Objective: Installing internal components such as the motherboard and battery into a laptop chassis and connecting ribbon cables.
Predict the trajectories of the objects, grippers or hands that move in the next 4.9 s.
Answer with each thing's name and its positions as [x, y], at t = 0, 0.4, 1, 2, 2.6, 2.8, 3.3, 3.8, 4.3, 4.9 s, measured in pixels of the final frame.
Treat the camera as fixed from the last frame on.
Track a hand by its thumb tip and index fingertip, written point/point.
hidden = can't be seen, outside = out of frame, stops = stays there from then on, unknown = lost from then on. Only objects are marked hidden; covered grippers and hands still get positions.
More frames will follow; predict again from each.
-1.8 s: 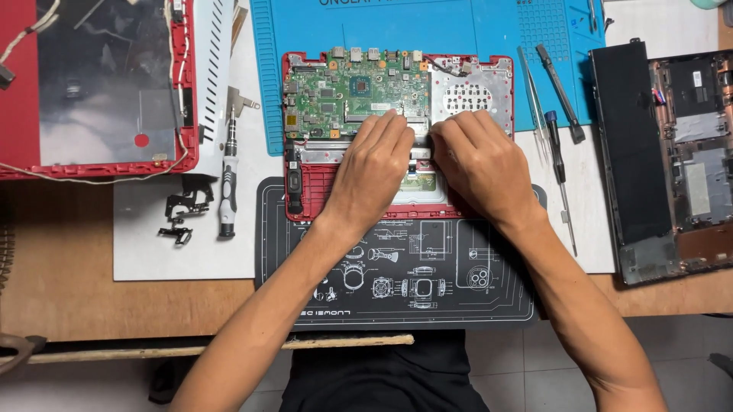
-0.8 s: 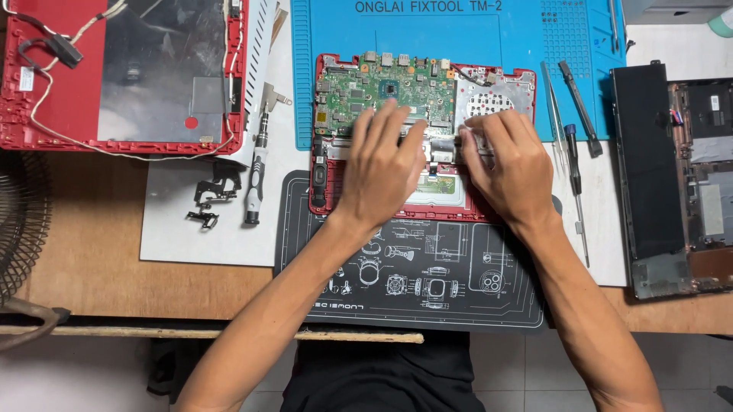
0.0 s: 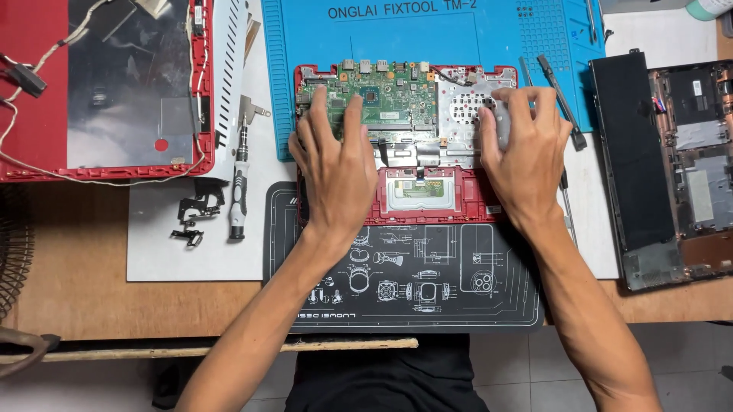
metal heatsink plate with copper pipe: [250, 108] [250, 108] [248, 103] [316, 66] [373, 60] [369, 79] [358, 88] [364, 91] stops
white and grey precision screwdriver: [238, 190] [238, 190] [241, 147] [233, 199] stops
left hand: [355, 132]/[358, 104] [296, 147]/[296, 122] [266, 191]/[269, 165] [311, 137]/[298, 117] [322, 74]/[319, 72] [321, 85]/[320, 83] [302, 89]/[308, 76] [311, 99]/[308, 91] [316, 105]/[307, 99] [330, 108]/[315, 99]
right hand: [485, 111]/[496, 100] [400, 119]/[402, 112] [261, 105]/[266, 100] [354, 106]/[361, 104] [435, 86]/[442, 58] [430, 89]/[434, 64] [414, 101]/[414, 84] [426, 94]/[417, 76] [432, 96]/[418, 81] [420, 103]/[419, 87]

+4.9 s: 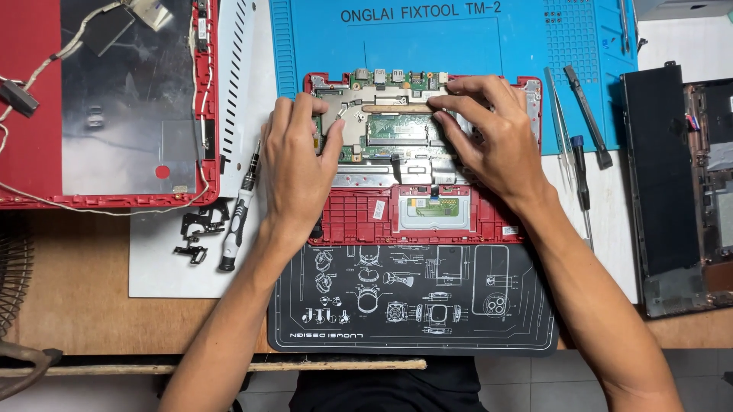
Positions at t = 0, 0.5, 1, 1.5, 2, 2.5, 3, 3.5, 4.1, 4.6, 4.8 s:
black screwdriver with blue cap: [582, 190] [582, 190] [589, 156] [593, 154] outside [695, 24] [662, 35] [628, 26] [625, 28] [590, 45] [536, 79]
left hand: [341, 123]/[326, 114] [353, 127]/[361, 104] [365, 133]/[372, 108] [369, 138]/[374, 113] [372, 139]/[377, 113] [370, 139]/[374, 118] [369, 141]/[372, 118] [370, 141]/[372, 120] [370, 139]/[372, 118] [367, 136]/[371, 114] [374, 136]/[369, 111]
right hand: [437, 119]/[436, 101] [434, 121]/[433, 104] [579, 157]/[583, 140] [596, 196]/[616, 163] outside [721, 27]/[731, 15] [685, 48]/[691, 31] [649, 39]/[656, 23] [646, 40]/[653, 24] [640, 51]/[648, 37] [569, 74]/[574, 63]

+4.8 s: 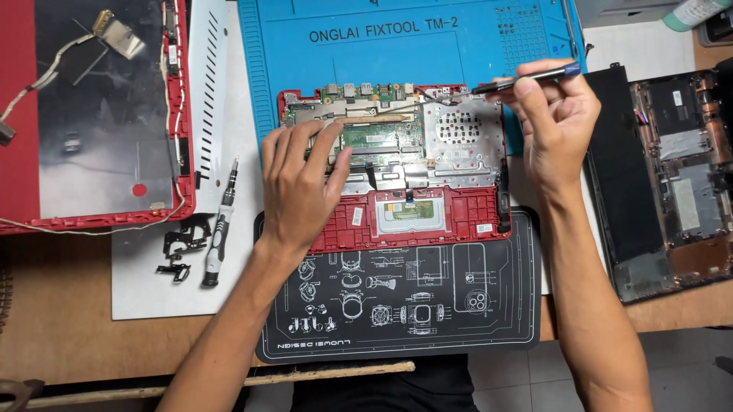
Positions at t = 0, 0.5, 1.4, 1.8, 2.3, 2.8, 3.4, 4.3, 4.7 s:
black screwdriver with blue cap: [496, 86] [461, 108] [459, 109] [458, 111] [460, 110] [458, 112] [489, 85] [407, 49] [402, 50]
left hand: [347, 147]/[340, 123] [360, 149]/[349, 135] [350, 149]/[352, 145] [351, 150]/[354, 150] [344, 148]/[351, 149] [349, 149]/[349, 148] [347, 150]/[345, 141] [334, 165]/[362, 149] [342, 161]/[360, 148]
right hand: [520, 80]/[524, 70] [493, 94]/[494, 89] [490, 95]/[490, 91] [486, 96]/[486, 90] [495, 97]/[495, 91] [489, 100]/[490, 98] [526, 76]/[530, 63] [414, 51]/[454, 10] [376, 59]/[430, 15]

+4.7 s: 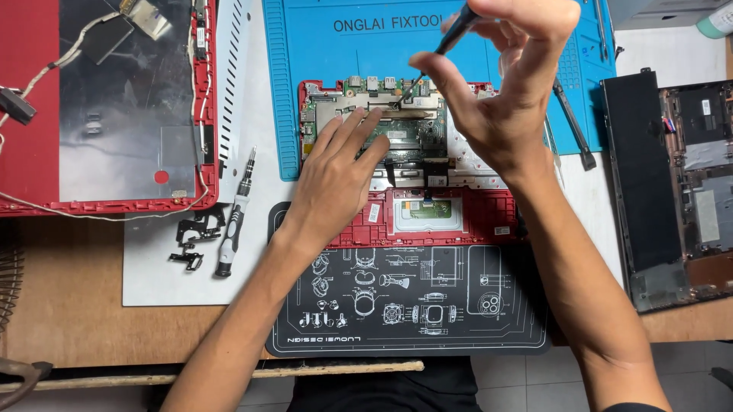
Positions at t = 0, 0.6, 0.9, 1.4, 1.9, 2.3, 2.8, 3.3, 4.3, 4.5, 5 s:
black screwdriver with blue cap: [446, 46] [451, 44] [450, 46] [444, 33] [437, 44] [438, 49] [399, 68] [379, 75] [389, 81] [381, 83] [404, 87]
left hand: [364, 157]/[384, 144] [382, 152]/[382, 151] [372, 142]/[375, 138] [350, 124]/[357, 114] [342, 119]/[351, 108] [345, 122]/[350, 109] [313, 140]/[333, 90] [318, 145]/[338, 97] [317, 148]/[342, 95] [318, 147]/[344, 98] [315, 154]/[344, 99]
right hand: [414, 54]/[483, 11] [433, 43]/[507, 4] [442, 37]/[507, 2] [451, 23]/outside [479, 23]/outside [467, 34]/outside [404, 69]/[444, 32] [386, 78]/[411, 37] [372, 79]/[422, 52] [384, 73]/[413, 51] [390, 81]/[441, 50]

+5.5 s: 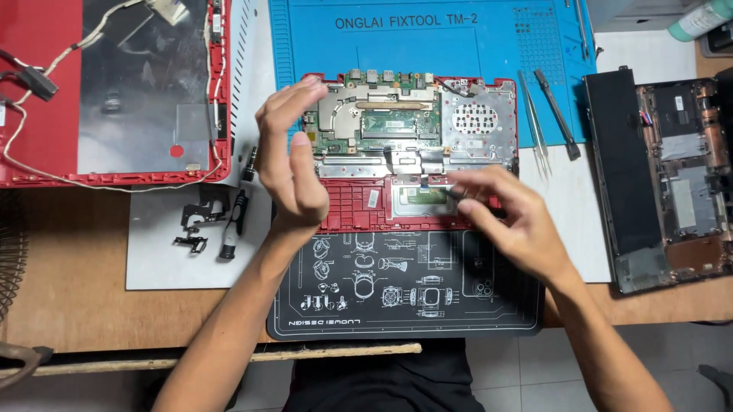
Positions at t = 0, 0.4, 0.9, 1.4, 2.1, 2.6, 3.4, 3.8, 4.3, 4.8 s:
black screwdriver with blue cap: [456, 193] [427, 247] [435, 249] stops
metal tweezers: [534, 121] [534, 121] [538, 124] [584, 106] [432, 160] [424, 161] [428, 164] [420, 174] [423, 170] [425, 169]
left hand: [298, 136]/[318, 96] [340, 131]/[374, 112] [360, 138]/[394, 124] [362, 135]/[384, 123] [362, 140]/[383, 137] [371, 143]/[385, 140] [379, 137]/[387, 137] [357, 147]/[381, 154] [354, 159]/[385, 163] [355, 160]/[386, 159]
right hand: [463, 206]/[449, 176] [451, 260]/[437, 247] [536, 154]/[547, 144] [592, 104]/[599, 104] [454, 162]/[436, 153] [451, 167]/[435, 162] [461, 168]/[450, 172] [453, 178]/[449, 188] [454, 178]/[462, 196] [455, 175]/[466, 197]

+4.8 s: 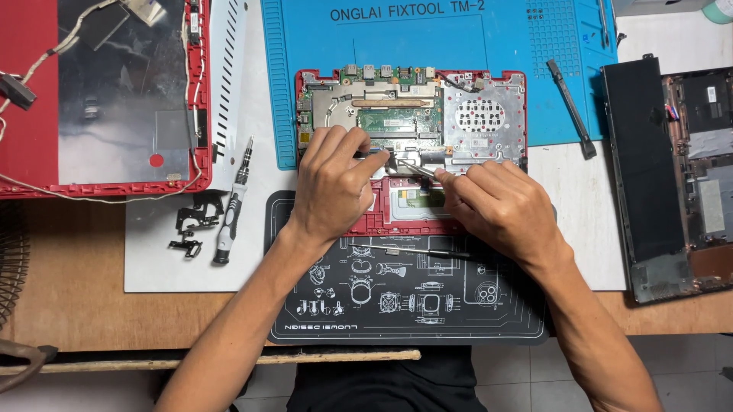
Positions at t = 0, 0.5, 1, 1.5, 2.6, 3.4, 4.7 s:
metal tweezers: [424, 172] [421, 173] [420, 173] [419, 173] [482, 122] [476, 126] [639, 26]
right hand: [457, 177]/[468, 201] [450, 179]/[458, 197] [448, 180]/[451, 193] [447, 182]/[452, 194] [495, 149]/[489, 123] [487, 149]/[479, 128] [689, 6]/outside

